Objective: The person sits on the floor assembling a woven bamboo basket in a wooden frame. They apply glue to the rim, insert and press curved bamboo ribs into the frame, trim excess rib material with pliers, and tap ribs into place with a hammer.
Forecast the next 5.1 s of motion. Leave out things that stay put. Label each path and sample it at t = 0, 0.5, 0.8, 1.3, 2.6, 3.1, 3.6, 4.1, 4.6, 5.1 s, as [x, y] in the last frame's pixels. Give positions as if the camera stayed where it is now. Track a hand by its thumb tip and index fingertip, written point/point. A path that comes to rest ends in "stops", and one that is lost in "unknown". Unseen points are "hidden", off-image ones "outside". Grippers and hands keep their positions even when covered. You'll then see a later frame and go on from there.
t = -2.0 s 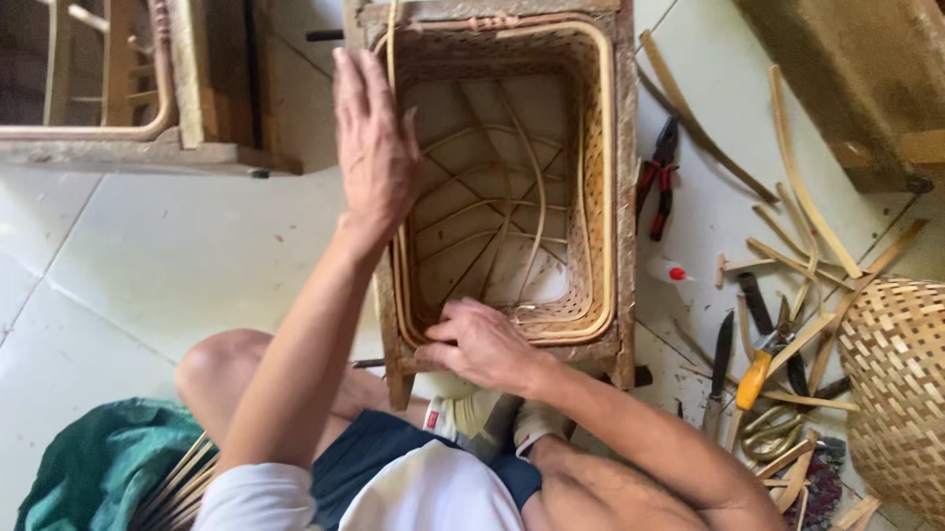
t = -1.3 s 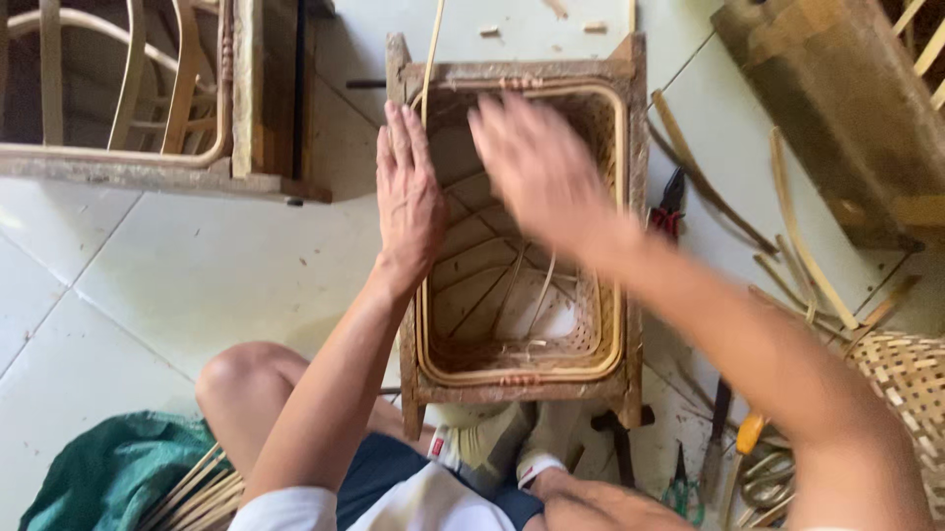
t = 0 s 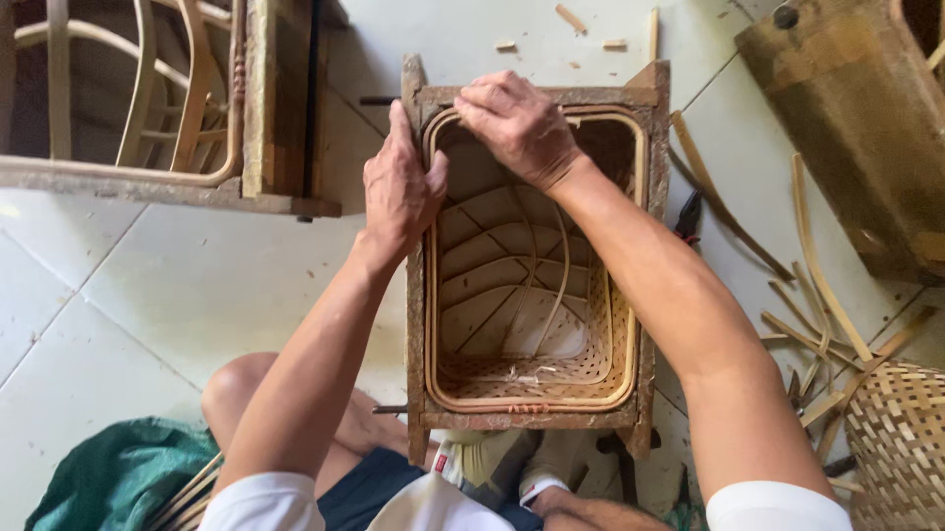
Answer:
wooden frame with woven basket: [534, 260] [544, 243] [532, 255] [520, 264] [479, 268] [468, 262] [458, 258] [491, 258] [503, 260] [503, 257]
bent bamboo rim strip: [529, 401] [534, 392] [562, 400] [529, 401] [510, 422] [491, 409] [475, 399] [515, 398] [531, 399] [530, 409]
yellow-handled cutting pliers: [797, 392] [797, 392] [797, 392] [797, 392] [797, 392] [797, 392] [797, 392] [817, 477] [853, 475] [885, 530]
left hand: [442, 149]/[394, 91] [451, 133]/[398, 73] [431, 154]/[374, 104] [420, 166]/[370, 116] [466, 145]/[471, 145] unknown
right hand: [467, 121]/[463, 108] [449, 322]/[456, 329] [457, 405]/[456, 396] [509, 245]/[519, 220] [760, 178]/[780, 151] [796, 380]/[800, 379] [755, 418]/[771, 423] [740, 428]/[809, 421] [796, 426]/[845, 418] [845, 498]/[882, 501]

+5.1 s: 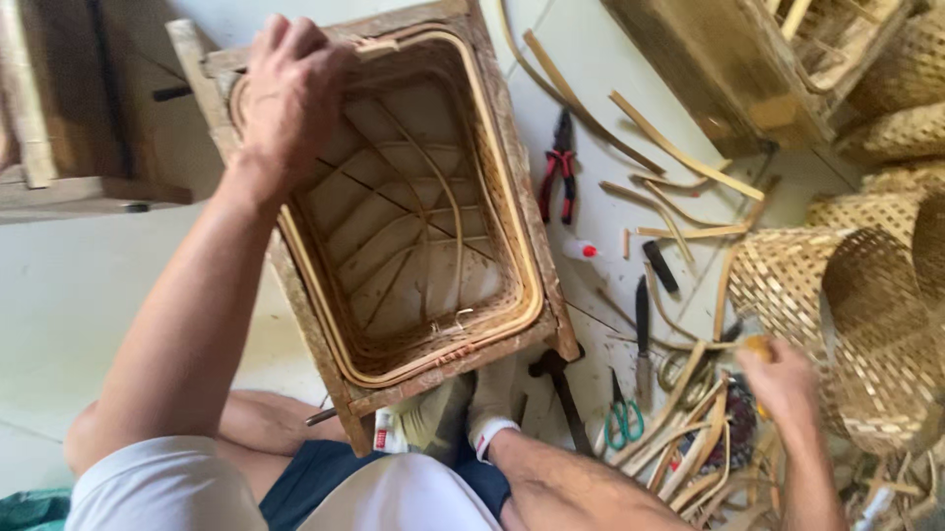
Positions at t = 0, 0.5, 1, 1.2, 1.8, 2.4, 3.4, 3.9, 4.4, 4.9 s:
wooden frame with woven basket: [387, 207] [392, 212] [388, 214] [387, 214] [394, 210] [398, 214] [394, 223] stops
yellow-handled cutting pliers: [753, 351] [653, 266] [415, 155] [403, 148] [399, 122] [521, 129] [677, 307] stops
left hand: [320, 66]/[348, 60] [317, 64]/[345, 53] [338, 82]/[357, 60] [337, 82]/[354, 54] [338, 91]/[363, 51] [331, 77]/[363, 46] [369, 94]/[350, 65] [368, 115]/[367, 94] [364, 117]/[371, 104] [378, 116]/[367, 95]
right hand: [736, 351]/[762, 345] [608, 306]/[587, 249] [414, 199]/[421, 185] [410, 190]/[411, 145] [403, 170]/[405, 120] [510, 173]/[515, 118] [375, 60]/[403, 105] [381, 89]/[394, 85] [383, 94]/[394, 92] [383, 85]/[394, 86]

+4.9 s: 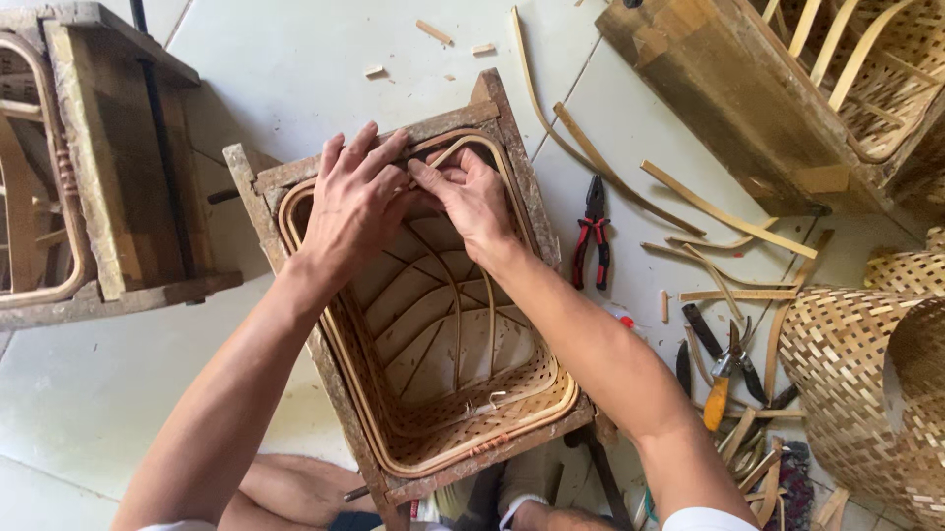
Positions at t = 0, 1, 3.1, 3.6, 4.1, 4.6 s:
bent bamboo rim strip: [492, 437] [512, 426] hidden hidden hidden [512, 432]
dark hammer: [598, 457] [598, 457] [595, 423] [534, 485] [630, 432] [671, 423]
right hand: [420, 167]/[430, 164] [431, 272]/[432, 264] [603, 456]/[612, 437] [583, 497]/[565, 456] [647, 459]/[645, 433] [686, 450]/[686, 421]

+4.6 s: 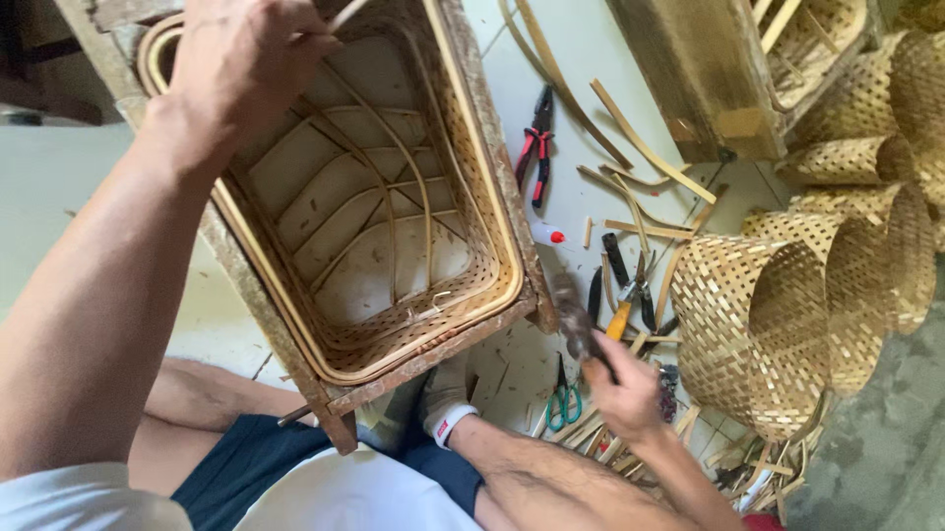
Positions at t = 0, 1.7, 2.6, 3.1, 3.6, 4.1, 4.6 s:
wooden frame with woven basket: [340, 177] hidden [324, 183] [332, 185] [338, 190] [349, 176] [361, 191]
bent bamboo rim strip: [433, 336] hidden [417, 338] [428, 341] [432, 342] [424, 338] [452, 312]
dark hammer: [579, 332] [380, 332] [510, 372] [524, 377] stops
right hand: [588, 356]/[589, 333] [403, 356]/[394, 327] [508, 396]/[517, 384] [553, 331]/[536, 320] [506, 301]/[512, 297] [468, 334]/[460, 326] [353, 377]/[358, 365]

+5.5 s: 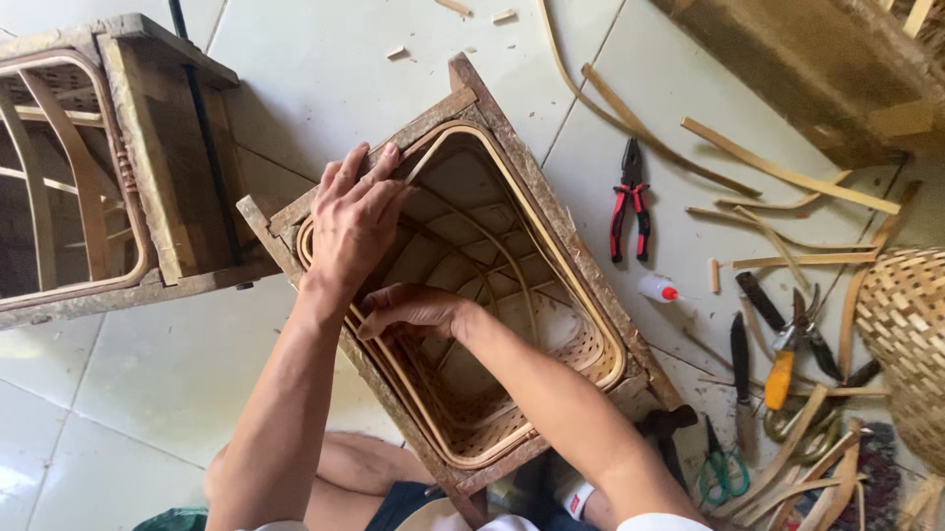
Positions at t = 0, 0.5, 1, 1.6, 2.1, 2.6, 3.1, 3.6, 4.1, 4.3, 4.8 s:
wooden frame with woven basket: [461, 295] [461, 295] [462, 297] [456, 300] [458, 315] [450, 278] [440, 270] [451, 280] [442, 289] [433, 286] [434, 311]
long pale bamboo strip: [573, 86] [573, 86] [573, 86] [573, 86] [560, 60] [628, 257] [548, 240] [542, 246] [545, 244] [734, 199] hidden
curved brown bamboo strip: [661, 148] [661, 148] [661, 148] [661, 148] [661, 148] [661, 148] [661, 148] [661, 148] [661, 148] [678, 128] [711, 88]
left hand: [404, 190]/[396, 184] [402, 179]/[391, 167] [400, 179]/[391, 151] [394, 172]/[389, 148] [396, 183]/[389, 157] [396, 155]/[395, 137] [386, 166]/[387, 141] [392, 161]/[386, 134] [386, 165]/[377, 126] [380, 170]/[365, 136] [376, 175]/[344, 131]
right hand: [360, 333]/[362, 323] [380, 301]/[378, 297] [548, 232]/[514, 216] [534, 229]/[505, 218] [533, 43]/[545, 26] [605, 44]/[580, 17] [483, 153]/[468, 121] [466, 177]/[454, 152] [466, 174]/[454, 141] [677, 54]/[647, 45] [626, 46]/outside

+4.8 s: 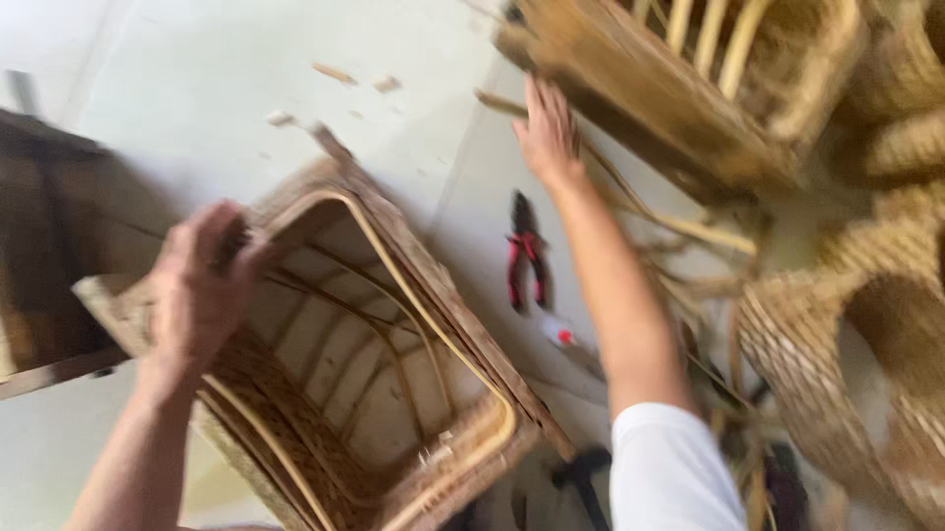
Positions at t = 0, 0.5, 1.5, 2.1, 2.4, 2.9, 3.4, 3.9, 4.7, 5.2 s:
wooden frame with woven basket: [332, 376] [345, 329] [350, 340] [347, 341] [331, 330] [341, 333] [386, 331] [359, 319] [319, 287] [355, 295]
bent bamboo rim strip: [450, 484] [438, 469] [434, 470] [432, 471] [437, 484] [438, 468] stops
dark hammer: [586, 484] [586, 484] [586, 484] [586, 484] [586, 484] [586, 484] [586, 484] [586, 484] [586, 447] [562, 301]
curved brown bamboo strip: [583, 148] [533, 268] [433, 284] [436, 303] [407, 307] [403, 296] stops
left hand: [262, 242]/[222, 200] [274, 219]/[274, 199] [281, 213]/[277, 187] [268, 241]/[292, 197] [254, 245]/[233, 196] [213, 272]/[148, 217] outside outside [165, 373]/[130, 382] [220, 370]/[178, 372]
right hand: [507, 112]/[520, 72] [472, 116]/[456, 96] [337, 224]/[326, 195] [330, 246]/[320, 218] [423, 329]/[404, 296] [541, 421]/[553, 381] [571, 417]/[584, 381] [564, 382]/[570, 346] [572, 460]/[587, 436] [586, 319]/[557, 303]

